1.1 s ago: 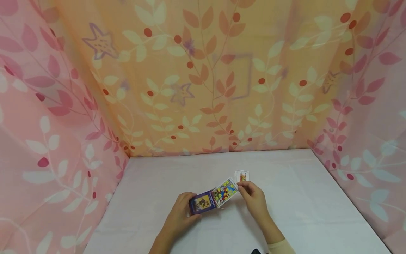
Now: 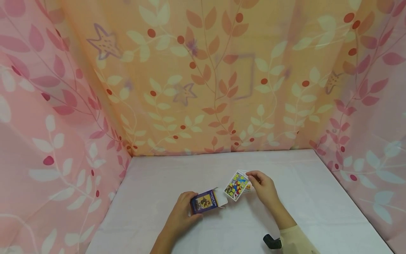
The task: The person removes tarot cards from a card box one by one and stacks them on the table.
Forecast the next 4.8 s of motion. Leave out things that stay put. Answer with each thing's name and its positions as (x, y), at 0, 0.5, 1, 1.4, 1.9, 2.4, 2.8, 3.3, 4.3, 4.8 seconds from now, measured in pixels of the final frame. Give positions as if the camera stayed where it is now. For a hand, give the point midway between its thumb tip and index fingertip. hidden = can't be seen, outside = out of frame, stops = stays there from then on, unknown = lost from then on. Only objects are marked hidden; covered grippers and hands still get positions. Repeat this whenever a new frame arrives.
multicolored tarot card: (237, 186) (241, 184) stops

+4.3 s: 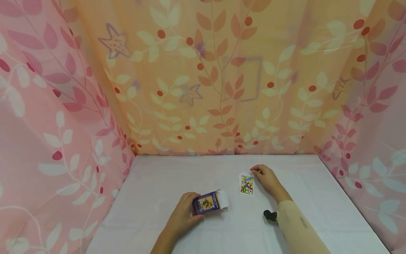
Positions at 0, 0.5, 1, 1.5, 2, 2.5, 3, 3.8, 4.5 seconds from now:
right hand: (252, 172) (253, 176) (247, 184) (239, 193) (234, 199) (230, 204) (228, 206) (223, 207) (222, 208)

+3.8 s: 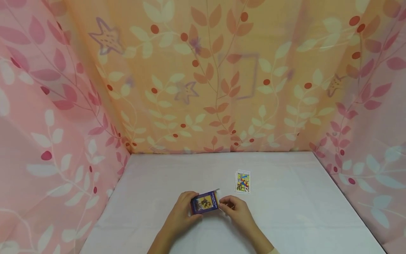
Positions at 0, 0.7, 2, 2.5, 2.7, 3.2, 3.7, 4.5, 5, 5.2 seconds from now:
yellow tarot card with a standing figure: hidden hidden (221, 197) (225, 195) (226, 194) (230, 192) (233, 191) (237, 190) (240, 188) (242, 185)
right hand: (219, 206) (219, 206) (228, 201) (236, 196) (238, 193) (242, 191) (246, 190) (249, 184) (251, 178) (252, 176)

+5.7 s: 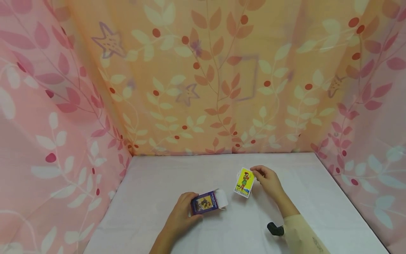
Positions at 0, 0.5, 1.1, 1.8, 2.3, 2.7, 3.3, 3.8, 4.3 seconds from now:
right hand: (252, 171) (251, 169) (249, 169) (249, 170) (248, 171) (248, 172) (250, 171) (252, 173) (248, 179)

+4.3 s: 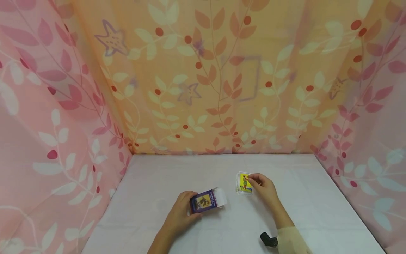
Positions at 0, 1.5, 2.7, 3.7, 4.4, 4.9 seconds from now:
right hand: (249, 179) (232, 199) (224, 204) (222, 208) (224, 207) (227, 205)

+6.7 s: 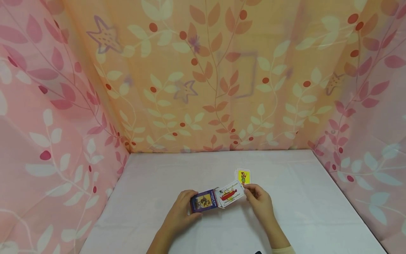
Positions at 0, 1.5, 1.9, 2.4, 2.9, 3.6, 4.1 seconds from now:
white tarot card with a red-robed figure: (231, 193) (241, 187) (243, 184) (244, 183) stops
right hand: (244, 190) (253, 176) (251, 173) (250, 171) stops

